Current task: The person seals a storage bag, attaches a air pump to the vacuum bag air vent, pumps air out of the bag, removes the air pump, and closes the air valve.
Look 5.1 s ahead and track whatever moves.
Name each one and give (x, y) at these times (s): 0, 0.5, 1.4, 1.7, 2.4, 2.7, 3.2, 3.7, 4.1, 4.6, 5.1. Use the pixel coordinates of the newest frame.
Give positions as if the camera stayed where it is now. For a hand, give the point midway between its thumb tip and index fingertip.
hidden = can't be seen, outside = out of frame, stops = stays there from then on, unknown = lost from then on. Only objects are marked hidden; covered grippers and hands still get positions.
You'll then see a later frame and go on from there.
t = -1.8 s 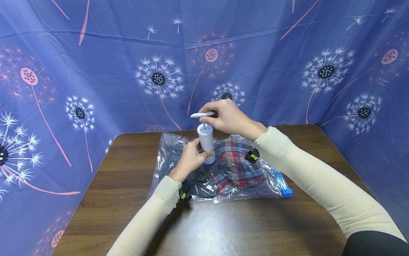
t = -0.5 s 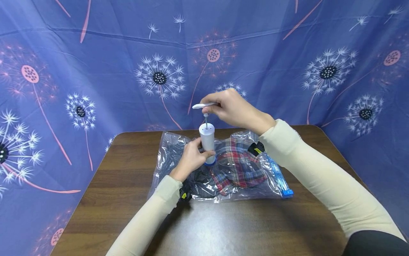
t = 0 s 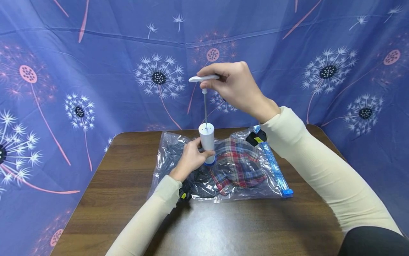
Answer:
right hand: (203, 80) (205, 118) (204, 123) (204, 115) (201, 71) (202, 72) (205, 110) (206, 122) (206, 124) (207, 116) (205, 77)

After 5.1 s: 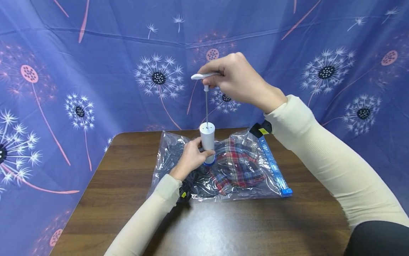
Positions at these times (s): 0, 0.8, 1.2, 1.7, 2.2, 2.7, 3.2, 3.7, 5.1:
right hand: (204, 77) (202, 115) (204, 123) (205, 123) (203, 111) (200, 74) (200, 74) (201, 111) (206, 121)

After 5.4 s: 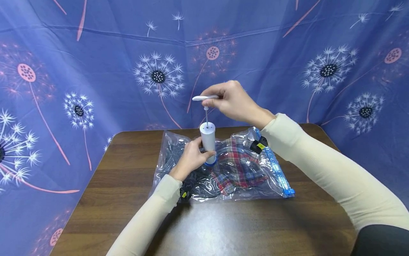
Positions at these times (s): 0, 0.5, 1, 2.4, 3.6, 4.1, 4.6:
right hand: (204, 101) (201, 73) (202, 94) (204, 119) (201, 85) (204, 121) (203, 123)

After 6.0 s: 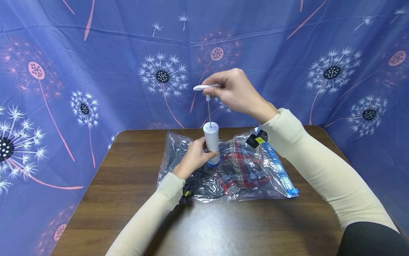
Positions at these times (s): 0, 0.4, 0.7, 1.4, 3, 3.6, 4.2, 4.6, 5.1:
left hand: (219, 147) (220, 148) (220, 148) (220, 148) (219, 149) (220, 149) (219, 147) (211, 153) (204, 170)
right hand: (206, 90) (210, 74) (210, 86) (211, 121) (220, 74) (206, 111) (207, 122) stops

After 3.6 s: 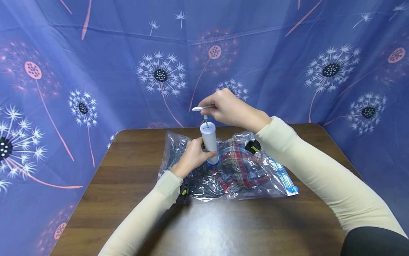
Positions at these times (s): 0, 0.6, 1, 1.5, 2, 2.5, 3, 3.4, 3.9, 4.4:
left hand: (218, 148) (218, 146) (210, 152) (203, 169) (202, 170) (200, 169) (201, 168) (210, 155) (214, 151) (215, 150)
right hand: (203, 110) (205, 121) (205, 123) (205, 124) (207, 132) (207, 138) (207, 137) (208, 136) stops

